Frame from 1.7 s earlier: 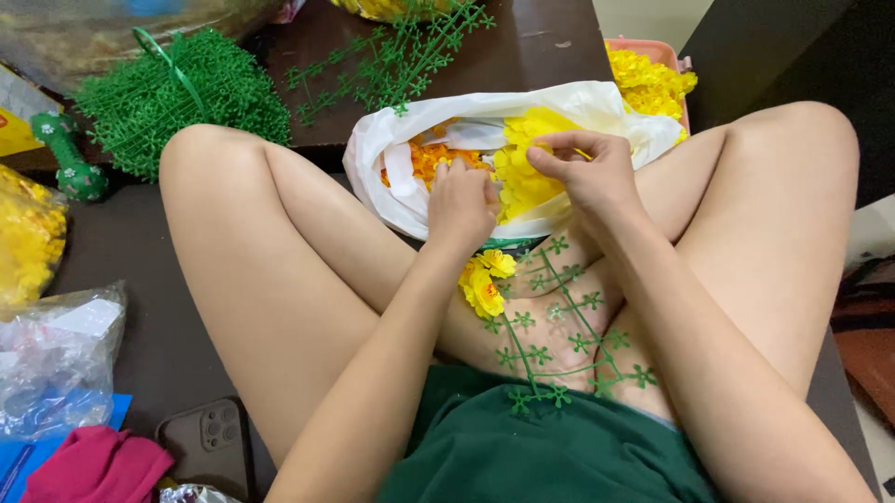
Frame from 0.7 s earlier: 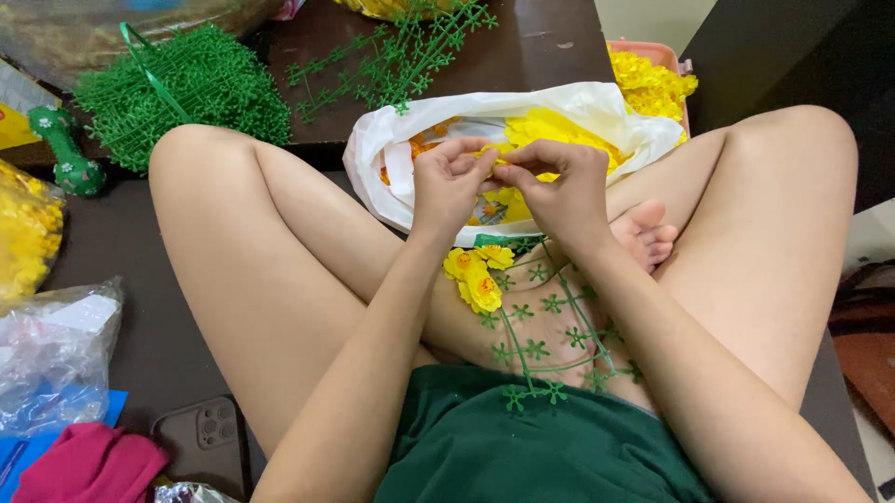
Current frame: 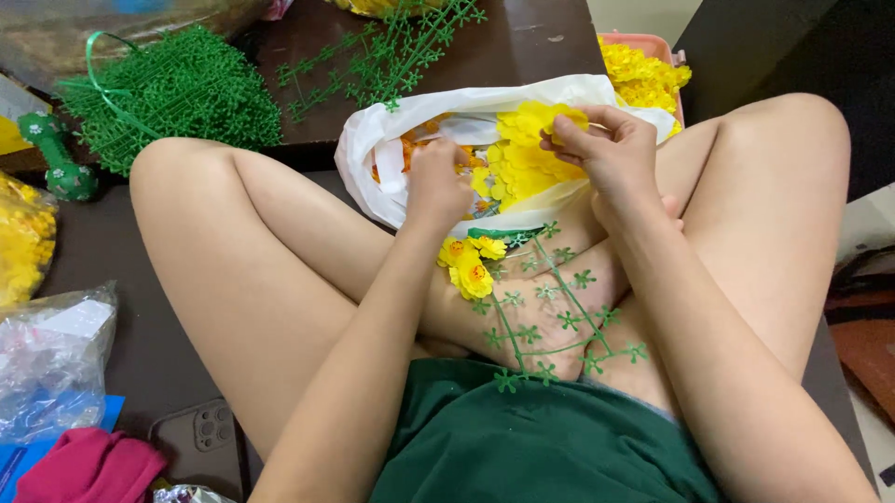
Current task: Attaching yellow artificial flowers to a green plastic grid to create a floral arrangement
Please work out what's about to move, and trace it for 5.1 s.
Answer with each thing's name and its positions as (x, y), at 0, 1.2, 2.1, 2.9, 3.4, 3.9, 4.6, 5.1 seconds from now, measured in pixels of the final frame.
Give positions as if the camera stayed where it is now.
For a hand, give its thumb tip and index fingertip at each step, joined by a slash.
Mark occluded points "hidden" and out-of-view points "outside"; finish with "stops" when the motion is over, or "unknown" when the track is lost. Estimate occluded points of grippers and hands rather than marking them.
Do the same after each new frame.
green plastic grid with yellow flowers: (545, 307) (545, 307) (545, 307) (545, 307) (537, 309) (536, 297) (541, 288) (540, 282)
yellow artificial flower: (554, 131) (489, 157) (496, 153) (536, 167) (521, 213) (503, 224) (513, 222) (513, 225)
left hand: (464, 179)/(463, 167) (482, 141)/(481, 136) (487, 142)/(488, 133) (501, 253)/(502, 263) (496, 264)/(484, 258) (485, 229)/(492, 214) (491, 224)/(506, 208) (500, 217)/(505, 207)
right hand: (552, 118)/(562, 112) (489, 174)/(496, 147) (498, 159)/(508, 144) (529, 171)/(539, 163) (517, 216)/(524, 207) (511, 224)/(521, 212) stops

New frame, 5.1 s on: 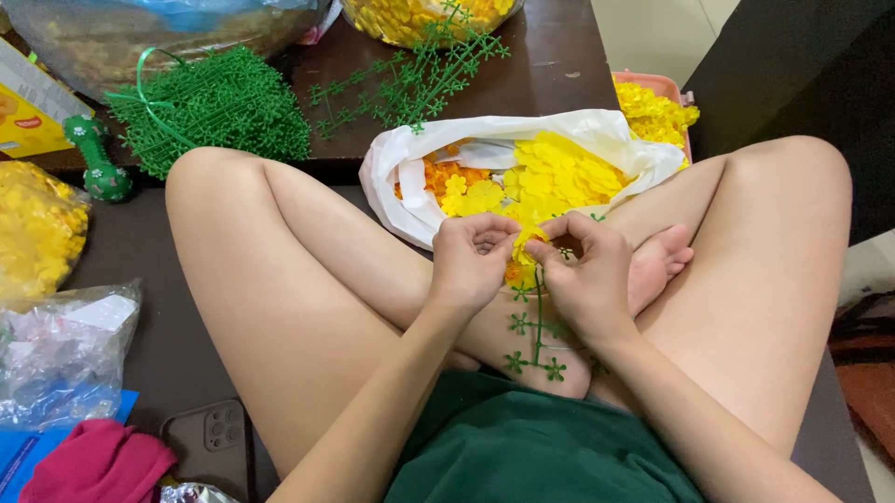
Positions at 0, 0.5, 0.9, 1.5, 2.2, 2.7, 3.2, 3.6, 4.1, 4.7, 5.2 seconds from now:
green plastic grid with yellow flowers: (551, 300) (552, 304) (555, 327) stops
yellow artificial flower: (526, 246) (523, 247) (529, 280) stops
yellow artificial flower: hidden hidden hidden hidden (511, 148) (517, 181) (512, 184) (496, 196) (502, 194) (506, 190) (537, 182)
left hand: (514, 238)/(520, 229) (510, 237)/(516, 229) (510, 242)/(511, 231) (454, 202)/(443, 184) (451, 185)/(443, 183) (437, 171)/(445, 167) (463, 152)/(465, 165) (492, 186)/(488, 186) (495, 188)/(497, 184) (496, 175)/(492, 187) (444, 179)/(439, 156)
right hand: (526, 241)/(539, 234) (522, 239)/(534, 233) (573, 217)/(550, 212) (468, 184)/(460, 177) (505, 164)/(504, 143) (518, 195)/(516, 176) (513, 195)/(513, 177) (498, 204)/(504, 193) (502, 204)/(507, 194) (507, 199)/(518, 189) (539, 182)/(560, 152)

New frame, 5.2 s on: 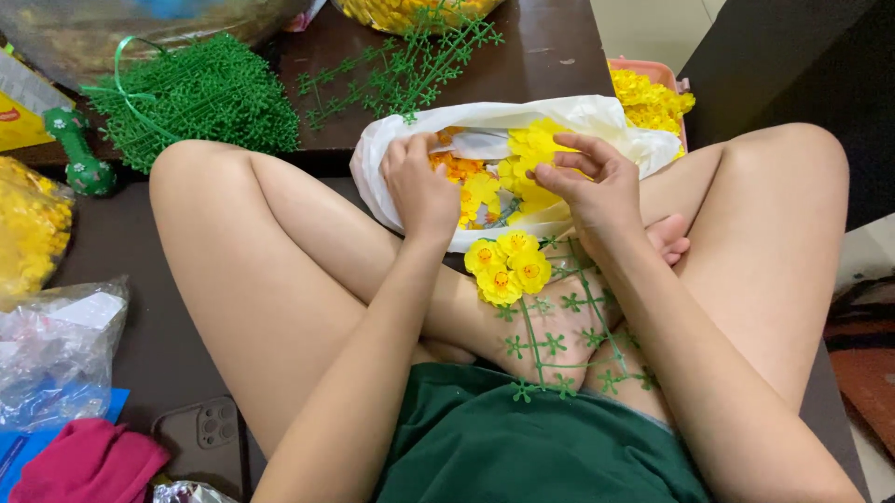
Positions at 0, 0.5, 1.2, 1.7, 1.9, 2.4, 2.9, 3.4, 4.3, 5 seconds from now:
yellow artificial flower: (536, 170) (531, 168) (501, 183) (494, 182) (498, 177) (499, 177) (501, 168) (499, 171) (502, 168) (507, 160)
left hand: (440, 168)/(435, 144) (497, 207)/(493, 190) (471, 166)/(464, 160) (490, 165)/(489, 159) (494, 167)/(495, 159) (497, 168)/(500, 160) (494, 166)/(500, 157) (493, 164)/(499, 158) (497, 165)/(503, 162) (481, 151)/(486, 153)
right hand: (537, 170)/(559, 139) (531, 168)/(536, 156) (500, 190)/(505, 174) (502, 190)/(506, 173) (501, 185)/(504, 170) (496, 181)/(507, 169) (498, 178)/(510, 166) (499, 178)/(511, 167) (498, 172)/(514, 164) (505, 171)/(510, 163)

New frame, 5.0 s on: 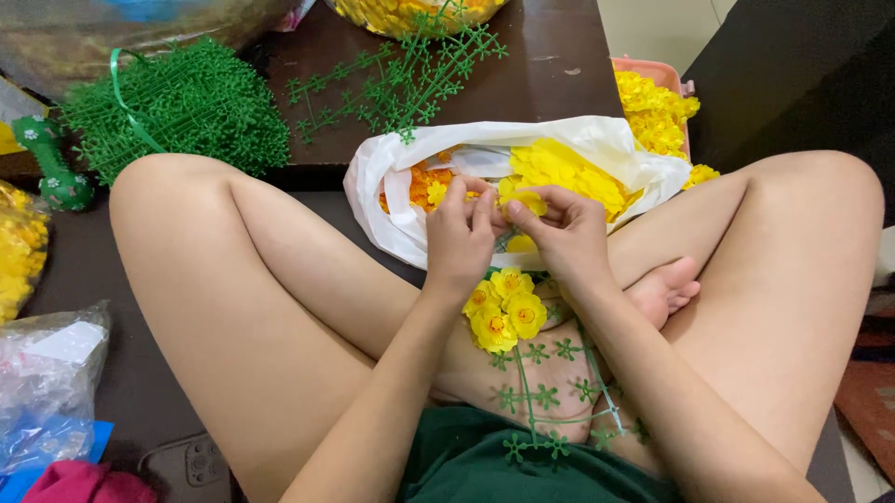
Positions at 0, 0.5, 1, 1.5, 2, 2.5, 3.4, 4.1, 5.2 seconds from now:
left hand: (490, 191)/(495, 192) (452, 227)/(450, 204) (455, 206)/(457, 199) (480, 201)/(476, 198) (489, 204)/(483, 203) (489, 194)/(481, 196) (493, 177)/(493, 178) (507, 183)/(506, 178) (512, 189)/(513, 181)

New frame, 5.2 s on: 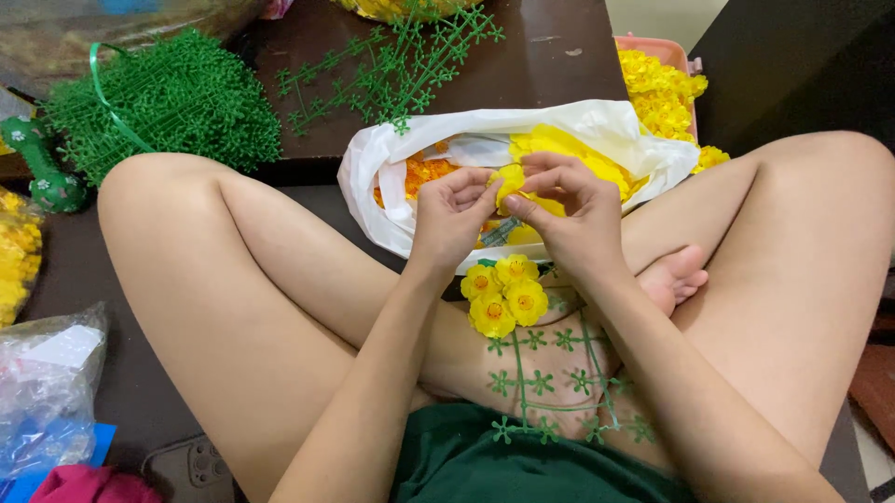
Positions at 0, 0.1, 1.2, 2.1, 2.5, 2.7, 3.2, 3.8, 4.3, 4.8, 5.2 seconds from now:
green plastic grid with yellow flowers: (545, 355) (545, 355) (543, 371) (534, 322) (535, 325) (537, 323) (540, 320) (544, 319) stops
yellow artificial flower: (526, 302) (526, 302) (523, 314) (493, 235) (493, 237) (492, 236) (495, 236) stops
yellow artificial flower: (509, 187) (510, 187) (527, 261) (502, 275) (499, 280) (500, 283) (502, 279) (503, 273) stops
left hand: (507, 183)/(508, 173) (507, 184)/(507, 176) (498, 363)/(480, 343) (483, 278)/(488, 257) (488, 273)/(489, 254) stops
right hand: (502, 200)/(517, 186) (508, 198)/(523, 187) (519, 278)/(529, 261) (508, 289)/(523, 271) (497, 299)/(509, 283) (493, 305)/(507, 288) (498, 298)/(507, 288) (505, 289)/(515, 278) (506, 290)/(519, 280) (506, 282)/(519, 267) (501, 288)/(519, 264)

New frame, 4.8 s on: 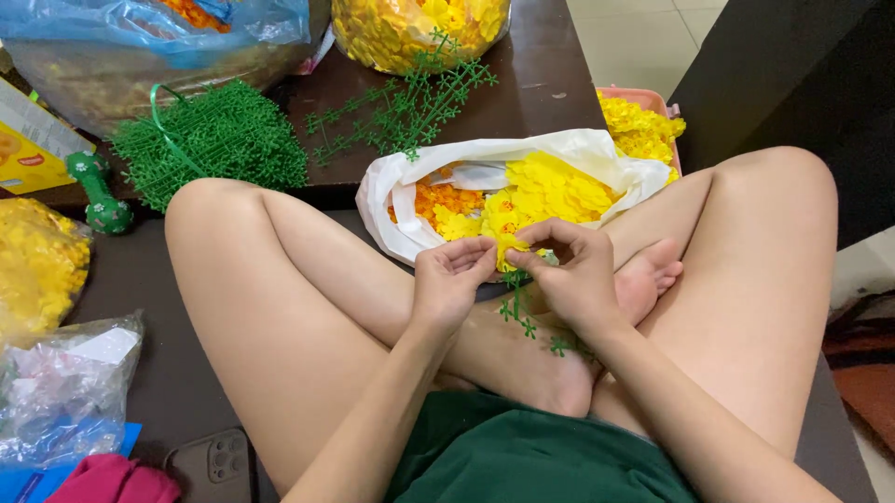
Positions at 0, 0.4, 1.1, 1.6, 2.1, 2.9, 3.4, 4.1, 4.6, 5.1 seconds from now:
green plastic grid with yellow flowers: (545, 292) (546, 293) (539, 346) (525, 341) stops
yellow artificial flower: (510, 253) (509, 253) (534, 291) (518, 285) stops
small yellow flower piece: hidden hidden hidden hidden hidden (450, 203) (458, 200) (487, 211) (494, 208) (495, 212)
left hand: (497, 251)/(496, 243) (495, 250)/(493, 244) (446, 258)/(449, 252) (430, 212)/(436, 205) (428, 209)/(437, 208) (440, 191)/(445, 192) (447, 186)/(447, 202) (472, 198)/(473, 198) (486, 198)/(490, 201) (490, 203)/(496, 206)
right hand: (509, 253)/(518, 240) (504, 255)/(519, 234) (518, 258)/(509, 244) (465, 208)/(456, 209) (459, 200)/(461, 198) (490, 227)/(480, 203) (487, 222)/(483, 204) (497, 209)/(498, 199) (497, 212)/(500, 204) (497, 217)/(504, 207)

